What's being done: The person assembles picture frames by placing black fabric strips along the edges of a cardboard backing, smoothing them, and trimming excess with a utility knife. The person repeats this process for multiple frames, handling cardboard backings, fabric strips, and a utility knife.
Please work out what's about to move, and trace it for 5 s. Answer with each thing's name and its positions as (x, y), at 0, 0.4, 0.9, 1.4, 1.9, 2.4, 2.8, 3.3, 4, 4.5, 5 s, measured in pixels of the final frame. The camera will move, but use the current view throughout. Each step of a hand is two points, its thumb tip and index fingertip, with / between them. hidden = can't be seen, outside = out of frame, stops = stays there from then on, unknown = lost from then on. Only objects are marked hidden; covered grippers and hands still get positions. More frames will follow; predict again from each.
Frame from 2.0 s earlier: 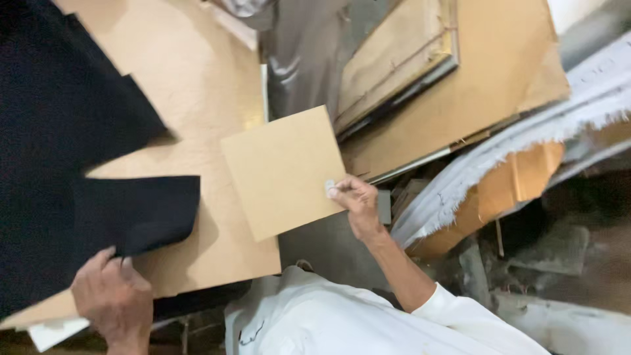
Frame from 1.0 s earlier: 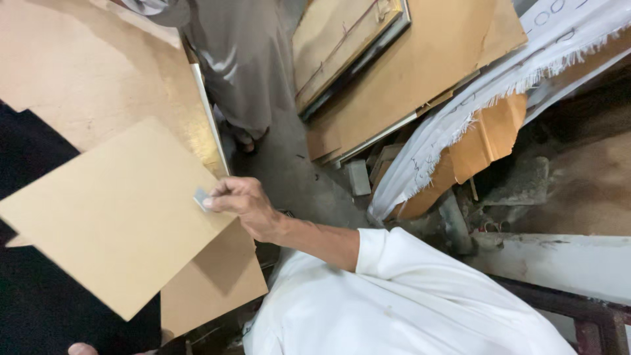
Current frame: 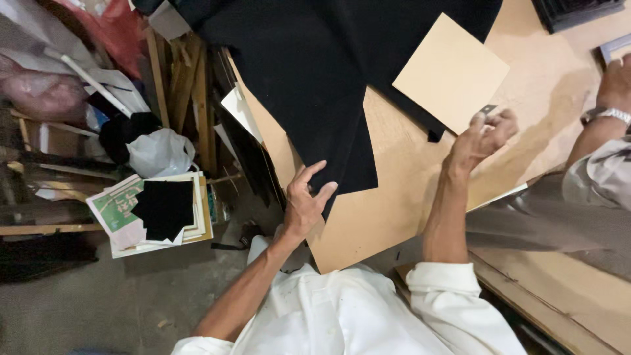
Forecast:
small black fabric piece: (340, 153) (341, 157) (340, 159) (353, 161) (357, 165) (357, 168) (351, 173) (349, 165) (344, 171) (341, 167) (337, 167)
small metal utility blade: (487, 110) (404, 167) (391, 90) (369, 78) (368, 79) (364, 86) (363, 85) (450, 101) (358, 85) (354, 84) (359, 87)
left hand: (335, 187)/(327, 164) (347, 196)/(336, 166) (354, 206)/(341, 175) (370, 212)/(352, 179) (363, 208)/(345, 174) (361, 206)/(341, 170) (354, 209)/(334, 174) (373, 205)/(359, 181) (363, 113)/(360, 106) (366, 109)/(362, 108) (358, 110)/(354, 105)
right hand: (473, 118)/(481, 116) (401, 173)/(406, 170) (395, 99)/(392, 93) (379, 87)/(375, 82) (377, 89)/(374, 88) (373, 90)/(371, 89) (374, 93)/(372, 91) (449, 105)/(451, 104) (373, 81)/(363, 78) (370, 76)/(361, 77) (382, 85)/(371, 84)

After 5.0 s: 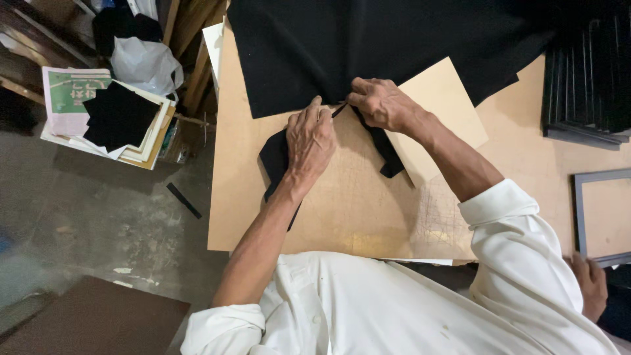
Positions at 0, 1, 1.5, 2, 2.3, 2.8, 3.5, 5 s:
square tan cardboard backing: (437, 116) (437, 116) (437, 116) (437, 116) (437, 116) (437, 116) (453, 118) (416, 209)
large black fabric sheet: (355, 39) (355, 39) (355, 39) (355, 39) (355, 39) (355, 39) (367, 14) (338, 27)
small black fabric piece: (278, 163) (312, 181) hidden hidden hidden hidden hidden hidden
small metal utility blade: (346, 101) (362, 132) stops
left hand: (325, 119)/(325, 113) (331, 120)/(328, 112) (359, 128)/(340, 73) (198, 127)/(173, 111) (229, 143)/(212, 128) (268, 103)/(246, 95) (283, 94)/(279, 60) (181, 46)/(171, 8)
right hand: (363, 108)/(353, 101) (361, 149)/(366, 121) (440, 103)/(450, 115) outside (485, 51)/(499, 29) (428, 174)/(467, 179) (457, 168)/(464, 171) (423, 244)/(465, 248)

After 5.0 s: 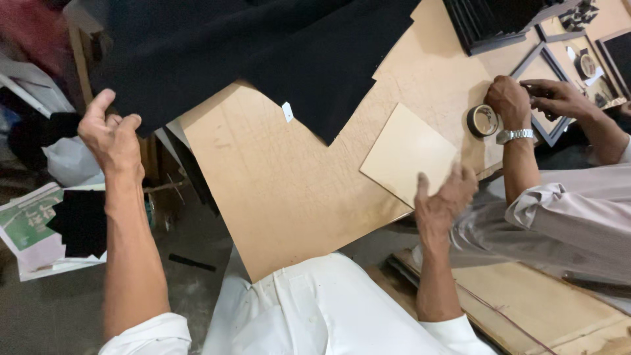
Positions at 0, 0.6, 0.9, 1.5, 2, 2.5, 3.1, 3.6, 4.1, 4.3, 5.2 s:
large black fabric sheet: (261, 39) (270, 43) (265, 69) (228, 64) (245, 31) (245, 31) (245, 31) (293, 90) (285, 63) (275, 55) (299, 51)
small metal utility blade: (288, 111) (288, 111) (288, 111) (288, 111) (288, 111) (288, 111) (288, 111) (288, 111) (288, 111) (288, 111) (262, 146)
stack of black picture frames: (498, 20) (498, 20) (498, 20) (498, 20) outside outside hidden hidden (508, 2) stops
left hand: (139, 121)/(112, 91) (123, 111)/(99, 77) (101, 156)/(79, 124) (84, 183)/(57, 164) (278, 193)/(259, 168) (260, 209)/(245, 187) (289, 193)/(271, 169) (212, 201)/(207, 194) (243, 200)/(239, 191) (261, 160)/(258, 153) (262, 142)/(256, 140)
right hand: (423, 182)/(455, 167) (345, 159)/(331, 144) (324, 201)/(311, 184) (289, 221)/(281, 201) (441, 36)/(442, 35) (452, 3)/(459, 9) (430, 37)/(439, 29) (294, 199)/(292, 179) (289, 109)/(294, 112) (287, 82)/(291, 83) (283, 117)/(281, 113)

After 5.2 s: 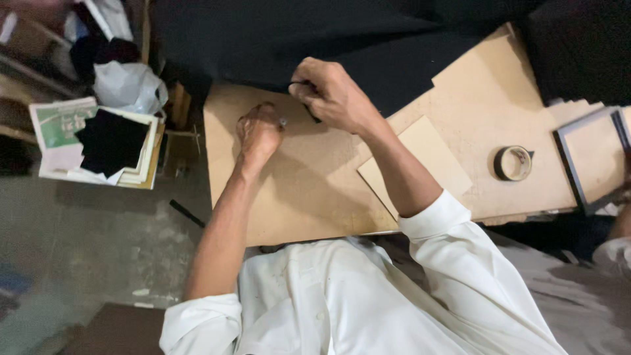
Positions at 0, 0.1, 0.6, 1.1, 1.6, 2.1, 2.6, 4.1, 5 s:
large black fabric sheet: (345, 35) (340, 36) (318, 29) outside outside (303, 8) (301, 7) (282, 3) (338, 12)
left hand: (280, 117)/(274, 113) (282, 119)/(276, 118) (285, 131)/(280, 120) (201, 70)/(224, 87) (162, 25)/(152, 28) (194, 58)/(158, 38) (210, 95)/(178, 67) outside (249, 119)/(246, 114)
right hand: (298, 91)/(298, 86) (294, 90)/(298, 85) (292, 78)/(299, 81) (280, 115)/(284, 114) (282, 110)/(284, 104) outside outside outside outside

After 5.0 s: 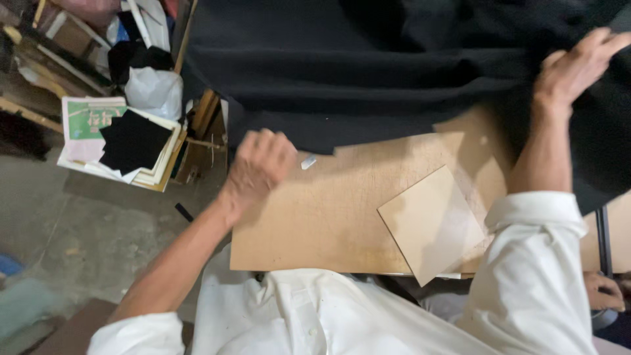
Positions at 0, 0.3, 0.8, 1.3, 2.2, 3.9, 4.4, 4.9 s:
large black fabric sheet: (375, 64) (365, 100) (352, 112) (353, 115) (414, 118) (388, 99) (378, 138) (378, 138)
small metal utility blade: (309, 162) hidden hidden hidden (304, 152) (322, 249) stops
left hand: (281, 159)/(280, 154) (322, 233)/(319, 221) (237, 108)/(225, 135) (226, 105)/(211, 113) (346, 112)/(333, 108) (376, 55)/(360, 1) unknown
right hand: (577, 52)/(591, 31) (523, 76)/(538, 61) (347, 139)/(355, 111) (394, 113)/(415, 89) (303, 184)/(310, 154) (471, 141)/(475, 147) (478, 200)/(494, 198) (410, 279)/(432, 273)

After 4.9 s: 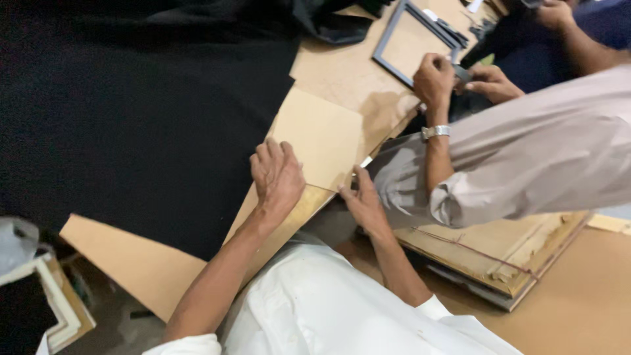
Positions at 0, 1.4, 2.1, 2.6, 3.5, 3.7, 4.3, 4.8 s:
square tan cardboard backing: (315, 140) (138, 138) (169, 170) stops
left hand: (299, 163)/(283, 149) (132, 210)/(120, 198) (167, 234)/(149, 219) (176, 230)/(155, 217) (169, 226)/(150, 219) (170, 226)/(153, 219) (160, 227)/(149, 218) (164, 229)/(152, 217)
right hand: (342, 186)/(353, 166) (236, 136)/(221, 116) (245, 152)/(224, 142) (250, 134)/(233, 136) (238, 151)/(220, 141) (242, 148)/(223, 141) (239, 148)/(221, 142) (246, 140)/(223, 138)

